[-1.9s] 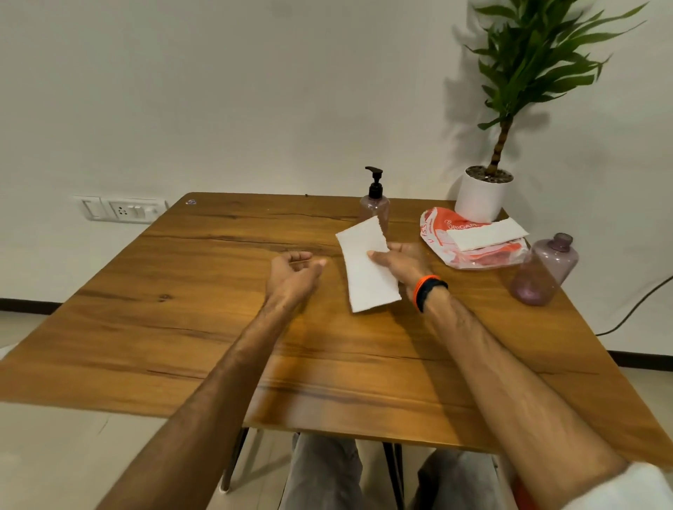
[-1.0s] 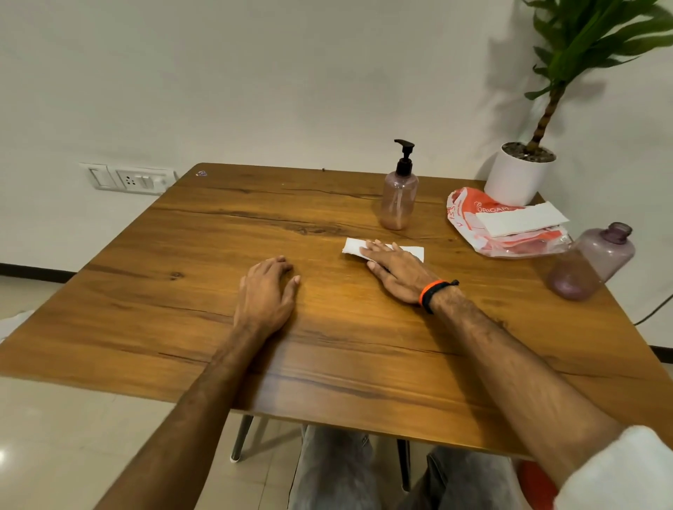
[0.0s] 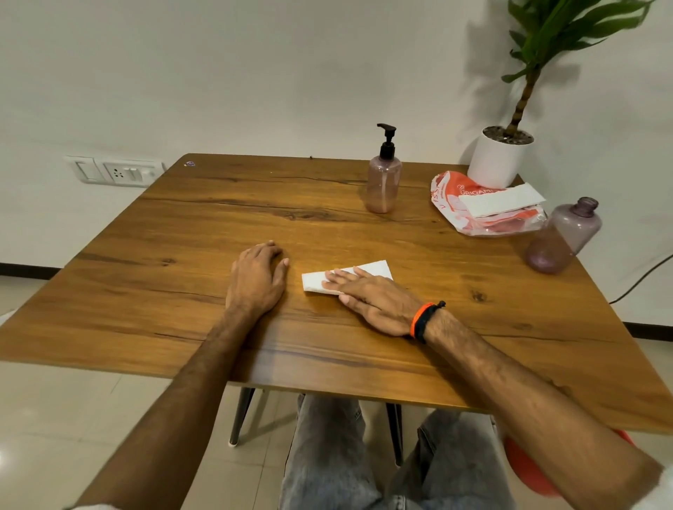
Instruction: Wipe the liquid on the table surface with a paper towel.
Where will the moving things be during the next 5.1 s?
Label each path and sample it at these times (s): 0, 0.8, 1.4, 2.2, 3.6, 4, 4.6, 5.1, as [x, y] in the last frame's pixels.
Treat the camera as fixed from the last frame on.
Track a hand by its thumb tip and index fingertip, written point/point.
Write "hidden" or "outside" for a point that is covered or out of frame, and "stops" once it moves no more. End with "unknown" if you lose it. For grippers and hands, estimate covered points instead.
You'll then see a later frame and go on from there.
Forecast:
white paper towel: [347, 277] [361, 246] [361, 241] [372, 277] [349, 255] [352, 257] [356, 271] [379, 239]
left hand: [284, 260]/[279, 249] [284, 260]/[280, 250] [284, 261]/[280, 250] [285, 261]/[280, 250] [336, 255]/[322, 245] [330, 256]/[326, 248] [338, 256]/[318, 241] [315, 252]/[307, 235]
right hand: [343, 292]/[326, 279] [379, 225]/[360, 224] [376, 248]/[364, 238] [366, 293]/[345, 282] [354, 246]/[351, 237] [358, 255]/[356, 240] [351, 266]/[359, 238] [384, 235]/[378, 229]

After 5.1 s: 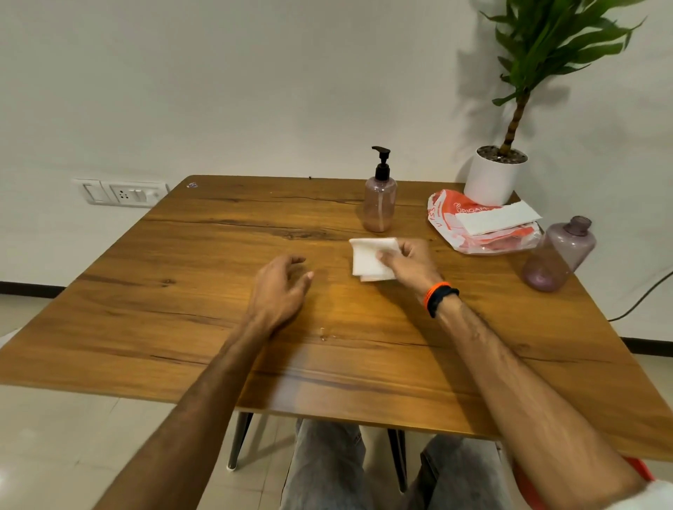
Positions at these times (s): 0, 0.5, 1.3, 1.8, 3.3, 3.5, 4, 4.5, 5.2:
white paper towel: [374, 259] [403, 252] [375, 254] [377, 253] [324, 289] [320, 322] [378, 251] [344, 311] [404, 254]
left hand: [311, 273]/[303, 255] [297, 284]/[290, 267] [297, 284]/[289, 267] [295, 284]/[289, 268] [285, 286]/[287, 267] stops
right hand: [380, 255]/[373, 248] [419, 270]/[400, 245] [385, 254]/[373, 252] [388, 268]/[367, 244] [338, 297]/[303, 288] [323, 328]/[303, 327] [392, 258]/[372, 243] [348, 322]/[323, 309] [416, 265]/[394, 248]

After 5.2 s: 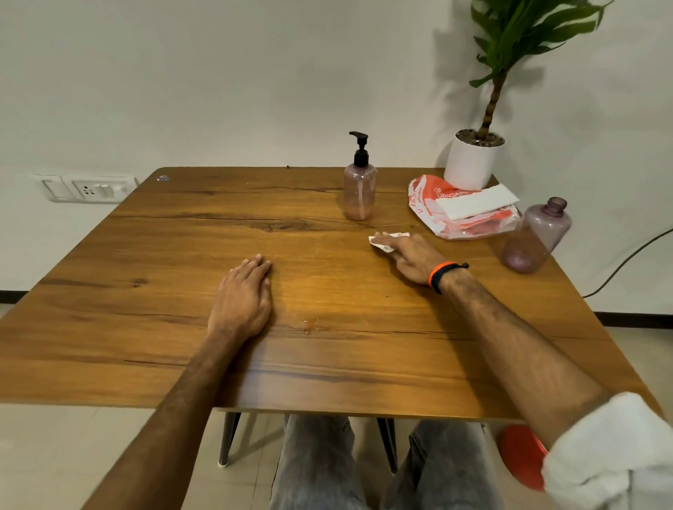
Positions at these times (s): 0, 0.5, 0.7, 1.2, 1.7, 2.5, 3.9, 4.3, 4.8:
white paper towel: [386, 242] [338, 312] [375, 247] [391, 242] [361, 297] [364, 281] [351, 298] [355, 315] [349, 310]
left hand: [265, 282]/[267, 262] [265, 283]/[267, 262] [265, 283]/[267, 263] [267, 283]/[267, 264] [266, 282]/[267, 262] [267, 282]/[268, 263] [277, 287]/[274, 277] stops
right hand: [398, 252]/[375, 236] [347, 318]/[316, 314] [381, 244]/[371, 243] [401, 252]/[380, 235] [370, 308]/[341, 295] [365, 272]/[363, 263] [375, 302]/[344, 294] [345, 332]/[344, 309] [370, 326]/[336, 312]

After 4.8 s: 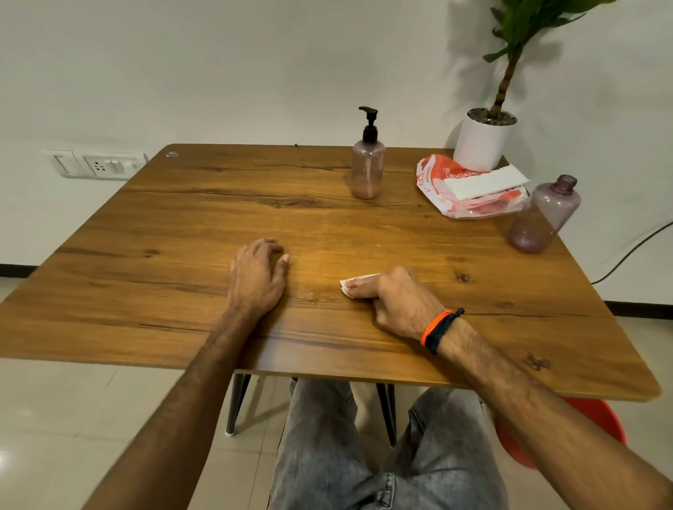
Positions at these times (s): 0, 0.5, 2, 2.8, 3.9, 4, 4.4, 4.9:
white paper towel: [354, 283] [393, 228] [382, 213] [384, 199] [299, 248] [313, 233] [316, 210] [373, 216]
right hand: [374, 299]/[342, 284] [403, 233]/[385, 220] [401, 226]/[381, 214] [397, 212]/[383, 199] [320, 253]/[296, 249] [317, 229]/[302, 223] [334, 217]/[312, 213] [373, 209]/[362, 199]

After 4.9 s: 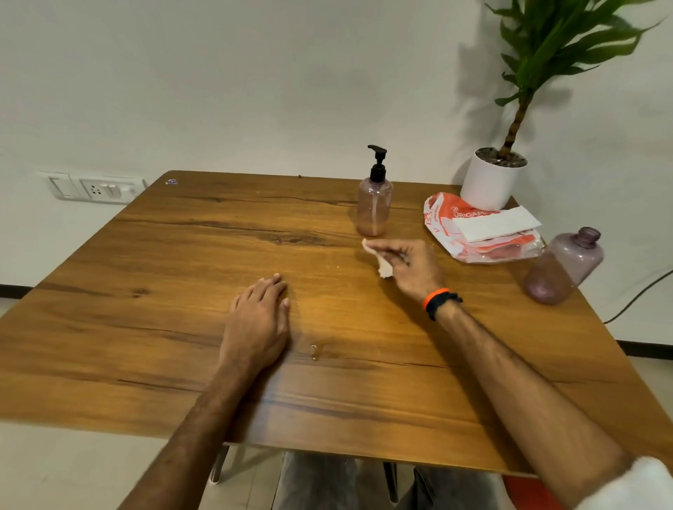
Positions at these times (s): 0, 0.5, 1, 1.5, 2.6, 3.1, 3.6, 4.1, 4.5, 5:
white paper towel: [381, 260] [396, 242] [307, 304] [399, 239] [405, 267] [414, 289] [381, 325] [371, 314] [316, 327] [323, 348]
left hand: [286, 301]/[285, 285] [286, 303]/[285, 287] [284, 302]/[283, 285] [286, 302]/[284, 286] [287, 302]/[284, 286] [285, 302]/[282, 288] [284, 302]/[282, 287] [273, 316]/[275, 296] stops
right hand: [381, 253]/[369, 242] [410, 259]/[397, 240] [333, 305]/[303, 299] [416, 249]/[400, 235] [426, 278]/[403, 267] [441, 301]/[411, 278] [393, 349]/[360, 321] [397, 332]/[370, 309] [340, 347]/[310, 321] [347, 356]/[311, 329]

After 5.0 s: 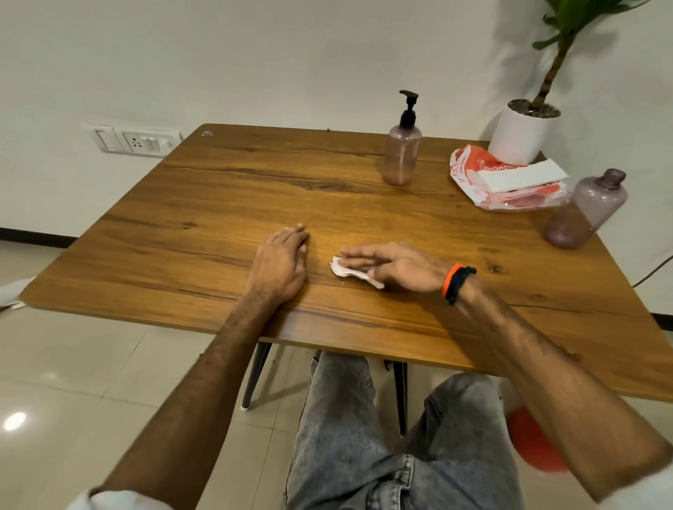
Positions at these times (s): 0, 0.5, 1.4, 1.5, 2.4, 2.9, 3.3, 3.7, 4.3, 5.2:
white paper towel: [352, 272] [350, 277] [352, 261] [348, 268] [327, 305] [341, 276] [330, 346] [381, 265] [367, 293] [368, 342]
right hand: [374, 279]/[342, 257] [354, 276]/[334, 265] [370, 261]/[339, 253] [364, 268]/[333, 261] [342, 307]/[311, 304] [353, 269]/[323, 264] [354, 347]/[316, 354] [394, 259]/[369, 249] [393, 303]/[361, 289] [397, 355]/[365, 347]

